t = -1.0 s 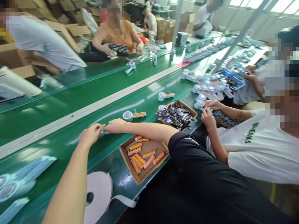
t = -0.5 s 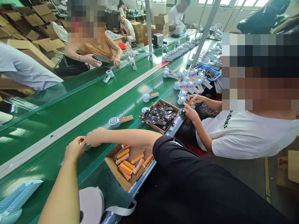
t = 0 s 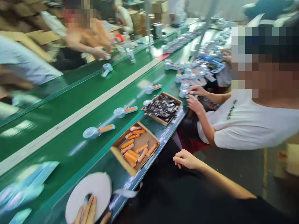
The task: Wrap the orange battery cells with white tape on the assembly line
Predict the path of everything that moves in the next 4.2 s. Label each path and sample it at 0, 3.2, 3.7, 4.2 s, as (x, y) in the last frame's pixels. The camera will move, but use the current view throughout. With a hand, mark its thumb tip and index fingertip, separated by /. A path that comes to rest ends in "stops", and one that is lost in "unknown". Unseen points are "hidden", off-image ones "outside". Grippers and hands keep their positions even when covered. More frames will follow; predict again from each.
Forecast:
white tape roll: (89, 198) (70, 216) (98, 186) (99, 187)
left hand: (110, 205)/(102, 187) (106, 197)/(79, 205) (117, 193)/(103, 184) (119, 196)/(105, 182)
right hand: (172, 156)/(177, 165) (133, 153)/(135, 148) (139, 142)/(138, 141) unknown

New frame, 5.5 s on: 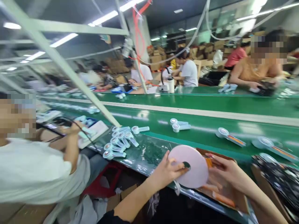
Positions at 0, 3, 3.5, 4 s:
white tape roll: (188, 166) (158, 152) stops
light blue fan housing: (180, 128) (197, 135) (198, 135) (227, 134)
orange battery cell: (211, 162) (201, 134) hidden hidden
left hand: (178, 171)/(187, 168) (199, 131)/(197, 128) (192, 140)/(193, 136) (160, 169)/(161, 152)
right hand: (207, 166)/(203, 155) (201, 139)/(198, 132) (200, 137)/(200, 137) unknown

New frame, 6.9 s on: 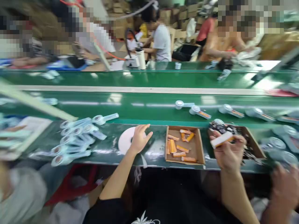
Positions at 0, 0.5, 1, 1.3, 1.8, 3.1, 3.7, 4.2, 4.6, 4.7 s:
white tape roll: (128, 141) (128, 141) (128, 141) (128, 141) (128, 141) (128, 141) (140, 138) (139, 131) (154, 134) (156, 135)
light blue fan housing: (184, 105) (194, 107) (185, 111) (178, 114) (180, 115) (187, 112) (198, 112) stops
orange battery cell: (222, 139) (237, 142) (185, 108) (182, 110) (183, 112) hidden (204, 113) stops
left hand: (155, 134)/(153, 125) (185, 107)/(188, 108) unknown
right hand: (239, 140)/(250, 135) (234, 141)/(242, 134) (184, 110)/(185, 104) (181, 114)/(181, 110) (183, 116)/(184, 115) (187, 115)/(187, 116) (184, 127)/(181, 122) (164, 176)/(164, 175) (183, 136)/(182, 136) unknown

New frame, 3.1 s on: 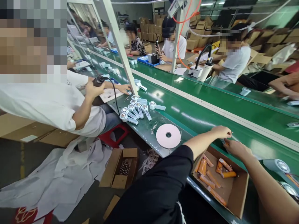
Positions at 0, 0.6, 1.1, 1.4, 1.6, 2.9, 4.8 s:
white tape roll: (168, 136) (173, 135) (179, 128) (189, 138) (191, 140) (190, 149) (193, 141)
light blue fan housing: (230, 138) outside stops
left hand: (230, 135)/(231, 135) (163, 149)/(168, 137) (175, 144)/(174, 129) (179, 151)/(183, 139) (178, 150)/(186, 142) (185, 167)/(190, 151) unknown
right hand: (225, 142)/(224, 143) (223, 151)/(220, 145) (181, 180)/(180, 179) (211, 159)/(210, 159) unknown

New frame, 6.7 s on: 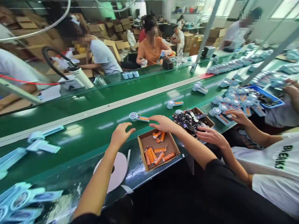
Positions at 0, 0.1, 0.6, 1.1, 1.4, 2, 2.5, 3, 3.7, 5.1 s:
white tape roll: (114, 171) (114, 171) (106, 169) (124, 160) (128, 160) (136, 163) (117, 172) stops
light blue fan housing: (35, 197) (35, 197) (35, 197) (35, 197) (35, 197) (35, 197) (35, 197) (81, 156) (128, 126) (134, 123)
orange battery cell: hidden hidden hidden hidden (152, 145) (153, 142) (169, 139) (168, 136) (124, 123) (136, 124)
left hand: (134, 131)/(131, 125) (127, 167)/(125, 152) (117, 184)/(111, 176) (130, 174)/(125, 164) (131, 175)/(130, 163) (143, 179)/(141, 166) (70, 187)/(74, 179) (84, 157)/(82, 153) (126, 122)/(128, 121) (134, 118)/(135, 118)
right hand: (150, 125)/(148, 123) (165, 139)/(161, 137) (138, 199)/(131, 184) (156, 152)/(155, 152) (154, 148)/(156, 142) (154, 142)/(154, 134) (168, 141)/(169, 131) (167, 137)/(169, 127) (129, 125)/(128, 122) (163, 113)/(166, 120)

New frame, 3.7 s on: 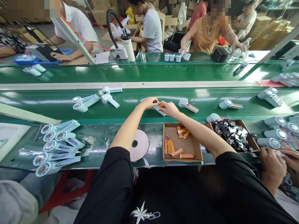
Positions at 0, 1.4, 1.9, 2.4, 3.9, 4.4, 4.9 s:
white tape roll: (138, 144) (138, 144) (138, 144) (138, 144) hidden (157, 124) (142, 119)
light blue fan housing: (159, 110) (166, 109) (178, 110) (193, 111) stops
orange battery cell: (162, 106) (170, 111) (184, 112) (198, 114) stops
orange battery cell: hidden hidden hidden hidden hidden (210, 154) (204, 152)
left hand: (157, 104)/(158, 104) (165, 103)/(166, 103) unknown
right hand: (159, 109)/(159, 105) (216, 112)/(211, 121) (219, 215)/(217, 219) (210, 197)/(210, 204) unknown

